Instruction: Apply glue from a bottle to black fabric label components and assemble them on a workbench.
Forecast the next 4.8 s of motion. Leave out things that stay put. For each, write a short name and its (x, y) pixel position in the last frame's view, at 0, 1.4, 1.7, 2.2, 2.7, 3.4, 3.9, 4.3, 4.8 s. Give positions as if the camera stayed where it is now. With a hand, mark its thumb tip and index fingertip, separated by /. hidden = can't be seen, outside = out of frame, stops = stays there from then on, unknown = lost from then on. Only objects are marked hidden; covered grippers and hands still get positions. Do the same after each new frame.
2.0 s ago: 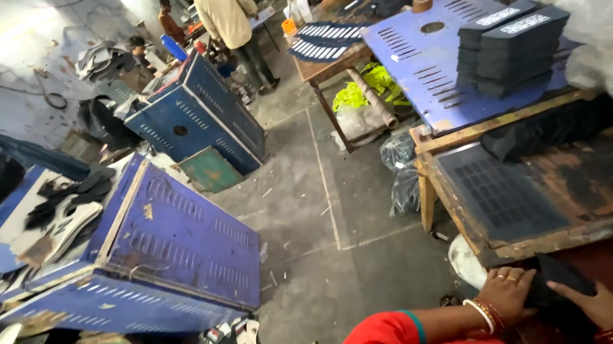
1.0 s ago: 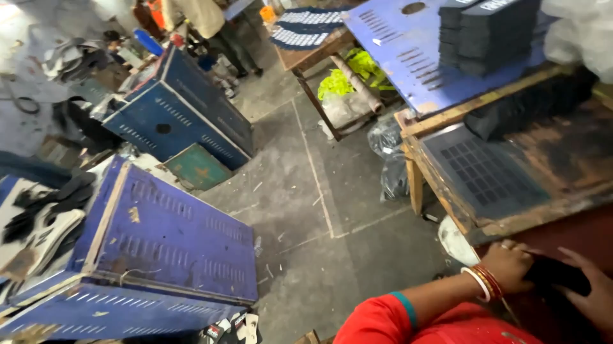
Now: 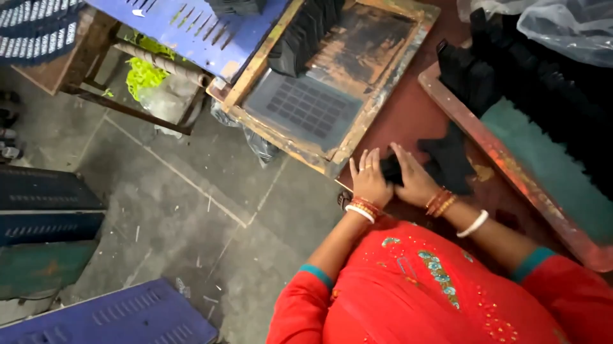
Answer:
stack of black fabric pieces: (391, 169) (292, 79) (291, 70) (285, 75) stops
bunch of black fabric pieces: (448, 160) (448, 160) (448, 160) (448, 160) (448, 160) (448, 160) (469, 160) (461, 166) (464, 159)
small red glue bottle: hidden hidden hidden hidden hidden (516, 219) (500, 209) (488, 201) (483, 193)
left hand: (388, 181)/(376, 149) (283, 90)/(289, 71) (284, 87)/(281, 56) (280, 98)/(277, 63) (269, 94)/(260, 62) (448, 207)/(445, 182) (442, 195)/(447, 181) (418, 192)/(418, 176) (448, 193)/(445, 178)
right hand: (394, 179)/(396, 140) (291, 91)/(304, 74) (293, 86)/(315, 60) (308, 105)/(326, 84) (476, 163)/(484, 163) (514, 228)/(516, 218) (465, 188)/(465, 180) (493, 212)/(491, 204) (457, 189)/(453, 179)

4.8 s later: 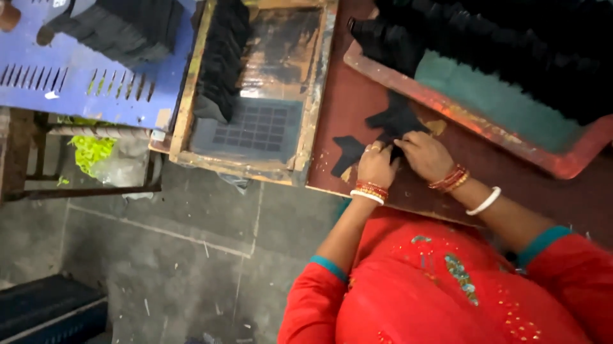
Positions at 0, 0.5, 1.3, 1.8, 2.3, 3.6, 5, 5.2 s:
bunch of black fabric pieces: (397, 122) (393, 129) (392, 122) (390, 123) (391, 120) (390, 120) (388, 122) (372, 130)
left hand: (397, 158)/(391, 146) (391, 161)/(376, 144) (396, 155)/(379, 146) (387, 155)/(375, 146) (397, 156)/(391, 146) (397, 159)/(390, 145) (383, 150)/(368, 140) (397, 144)/(391, 132)
right hand: (404, 152)/(397, 144) (424, 157)/(419, 149) (416, 148)/(410, 141) (430, 156)/(422, 149) (415, 145)/(408, 139) (404, 147)/(398, 140) (433, 146)/(428, 139) (407, 132)/(403, 126)

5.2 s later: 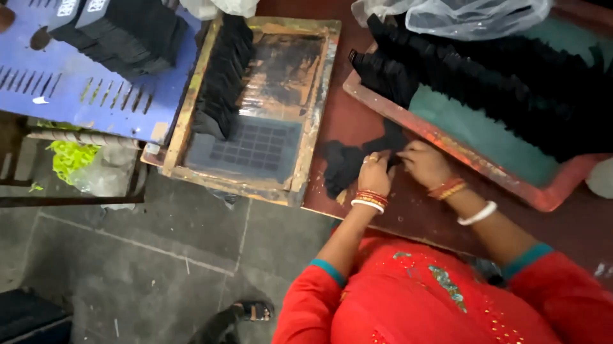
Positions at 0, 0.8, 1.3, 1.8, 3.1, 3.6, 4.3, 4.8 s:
bunch of black fabric pieces: (369, 153) (346, 156) (340, 159) (345, 162) (363, 174) (369, 171) stops
left hand: (392, 168)/(387, 156) (380, 152)/(373, 146) (377, 147)/(375, 144) (363, 180)/(319, 158) (354, 189)/(347, 170) (363, 186)/(352, 168) (365, 182)/(355, 161) (363, 174)/(358, 160)
right hand: (403, 158)/(399, 151) (393, 144)/(389, 140) (424, 159)/(425, 135) (357, 155)/(351, 127) (374, 179)/(362, 145) (380, 177)/(371, 149) (374, 166)/(370, 150) (383, 176)/(386, 164)

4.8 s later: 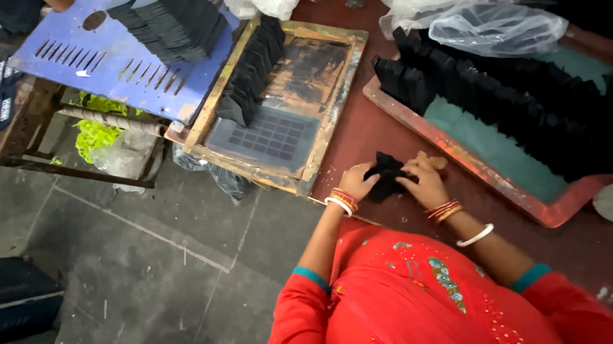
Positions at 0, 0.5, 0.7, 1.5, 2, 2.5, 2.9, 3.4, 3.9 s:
bunch of black fabric pieces: (387, 177) (392, 178) (392, 172) (237, 128) (248, 120) (242, 120) stops
pile of black fabric pieces: hidden hidden hidden hidden hidden hidden hidden (416, 74) (433, 90)
left hand: (378, 177)/(375, 162) (378, 187)/(373, 166) (384, 180)/(380, 159) (227, 148)/(207, 128) (246, 133)/(244, 110) (244, 132)/(238, 105) (227, 133)/(217, 104) (290, 126)/(286, 110) (449, 77)/(418, 58)
right hand: (398, 181)/(403, 169) (397, 185)/(394, 150) (395, 178)/(393, 145) (246, 135)/(250, 121) (250, 111)/(271, 99) (275, 100)/(287, 90) (356, 155)/(360, 148) (376, 183)/(375, 176) (486, 216)/(485, 208)

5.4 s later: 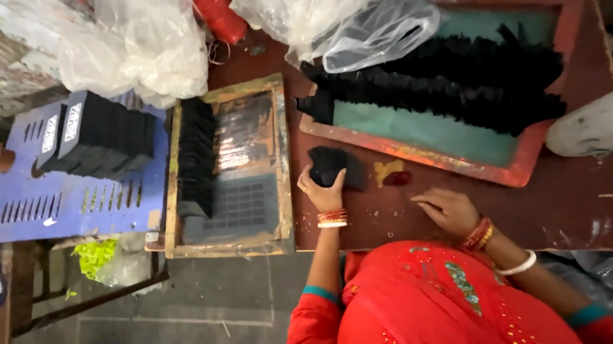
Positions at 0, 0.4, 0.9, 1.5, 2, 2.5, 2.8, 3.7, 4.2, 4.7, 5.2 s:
pile of black fabric pieces: (334, 167) (333, 170) (332, 173) (334, 176) (329, 176) (326, 177) (328, 169) (314, 181) stops
small red glue bottle: (397, 178) (391, 178) (409, 189) (396, 196) (390, 197) (385, 198) (387, 196) (392, 189) (391, 202) (390, 216) (398, 201)
left hand: (341, 170)/(306, 166) (340, 179)/(308, 163) (347, 174)/(318, 159) (369, 213)/(363, 199) (365, 212)/(352, 193) (364, 213)/(350, 201) (370, 204)/(360, 196) (375, 218)/(364, 203) (370, 218)/(362, 204) (366, 218)/(360, 206) (367, 220)/(350, 209)
right hand: (422, 205)/(415, 199) (404, 178)/(397, 172) (415, 194)/(412, 185) (401, 200)/(395, 190) (381, 216)/(374, 210) (385, 202)/(379, 196) (381, 198)/(369, 191) (391, 188)/(389, 183) (380, 215)/(371, 199) (393, 223)/(383, 215) (400, 207)/(392, 197)

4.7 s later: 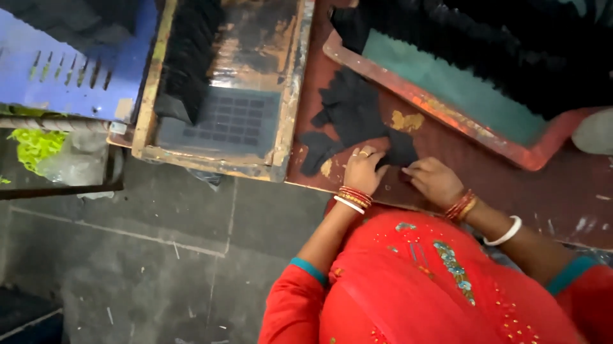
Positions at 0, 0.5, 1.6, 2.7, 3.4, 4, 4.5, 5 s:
pile of black fabric pieces: (351, 107) (351, 107) (362, 107) (358, 104) (358, 104) (358, 104) (358, 104) (382, 114)
small red glue bottle: (406, 175) (421, 162) (416, 160) hidden (438, 167) (435, 164) (432, 161) (439, 159)
left hand: (387, 169)/(384, 156) (388, 172)/(372, 156) (380, 150)/(372, 137) (397, 168)/(392, 150) (331, 154)/(325, 152) (383, 147)/(382, 134) (328, 141)/(313, 128) (412, 125)/(379, 99)
right hand: (413, 181)/(404, 171) (428, 166)/(423, 155) (424, 162)/(417, 152) (426, 171)/(417, 160) (446, 172)/(441, 162) (406, 159)/(401, 154) (440, 165)/(434, 156) (447, 166)/(444, 155)

